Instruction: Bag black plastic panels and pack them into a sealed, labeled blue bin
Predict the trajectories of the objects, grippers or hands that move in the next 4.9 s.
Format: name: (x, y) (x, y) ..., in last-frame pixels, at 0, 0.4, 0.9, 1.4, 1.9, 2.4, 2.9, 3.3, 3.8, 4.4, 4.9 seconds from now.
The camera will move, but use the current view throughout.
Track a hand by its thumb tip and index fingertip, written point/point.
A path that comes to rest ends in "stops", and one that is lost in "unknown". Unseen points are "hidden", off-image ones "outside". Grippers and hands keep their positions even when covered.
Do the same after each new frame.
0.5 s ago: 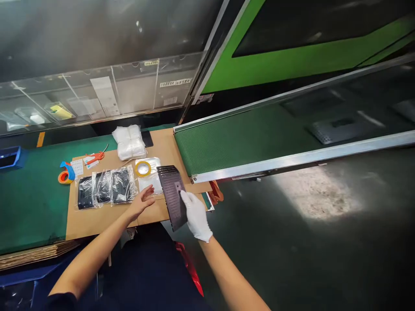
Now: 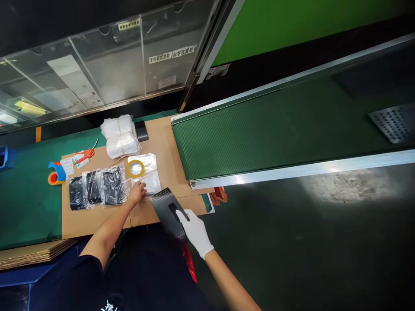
black perforated plastic panel: (170, 213) (167, 213) (161, 212) (166, 206) (161, 214) (160, 206) (160, 203) (156, 200) (154, 196) (152, 192) (143, 179)
left hand: (146, 190)/(147, 188) (145, 187)/(146, 189) (145, 186)/(146, 189) (144, 195)/(146, 190) (147, 191)/(143, 192) (147, 188)/(144, 191) (132, 196)/(140, 188) (133, 197)/(142, 188) (137, 193)/(144, 185) (138, 188)/(144, 182) (134, 183)/(138, 182)
right hand: (178, 211)/(178, 215) (173, 208)/(174, 214) (163, 201)/(167, 205) (170, 196)/(173, 202) (163, 202)/(167, 209) (161, 196)/(165, 201) (165, 194)/(167, 202) (161, 192)/(162, 200) (159, 189)/(159, 196) (159, 186)/(155, 187) (154, 179)/(151, 177)

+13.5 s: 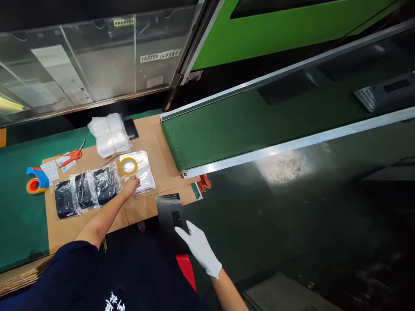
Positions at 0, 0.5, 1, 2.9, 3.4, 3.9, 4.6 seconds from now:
black perforated plastic panel: (172, 222) (154, 215) (148, 201) (148, 192) (148, 184) (152, 175) (191, 204)
clear plastic bag: (138, 172) (138, 172) hidden (139, 172) (140, 177) (147, 183) (190, 213)
right hand: (175, 226)/(174, 226) (158, 214)/(157, 213) (149, 194)/(153, 199) (151, 184)/(151, 191) (153, 179)/(151, 179) (174, 185)/(167, 177) (237, 203)/(221, 184)

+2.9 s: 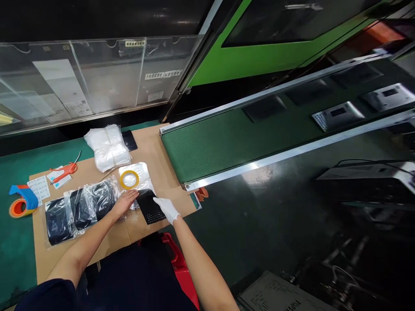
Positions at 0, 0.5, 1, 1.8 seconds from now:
black perforated plastic panel: (150, 206) (151, 198) (164, 195) (210, 228)
clear plastic bag: (139, 185) (142, 191) (158, 203) (207, 235)
left hand: (134, 199)/(140, 194) (135, 194)/(140, 189) (147, 202)/(148, 199) (204, 233)/(194, 226)
right hand: (153, 198)/(153, 205) (158, 194)/(155, 194) (194, 210)/(182, 199) (259, 228)/(239, 206)

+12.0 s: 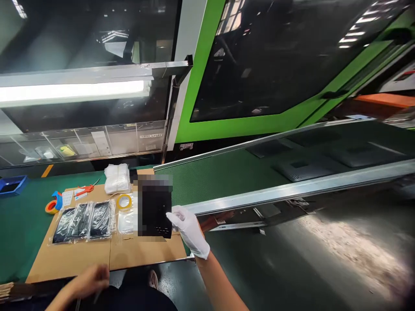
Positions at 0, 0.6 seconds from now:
black perforated plastic panel: (156, 210) (101, 248)
left hand: (116, 290)/(110, 284) (68, 239)/(116, 225)
right hand: (164, 212)/(169, 217) (113, 238)/(122, 245)

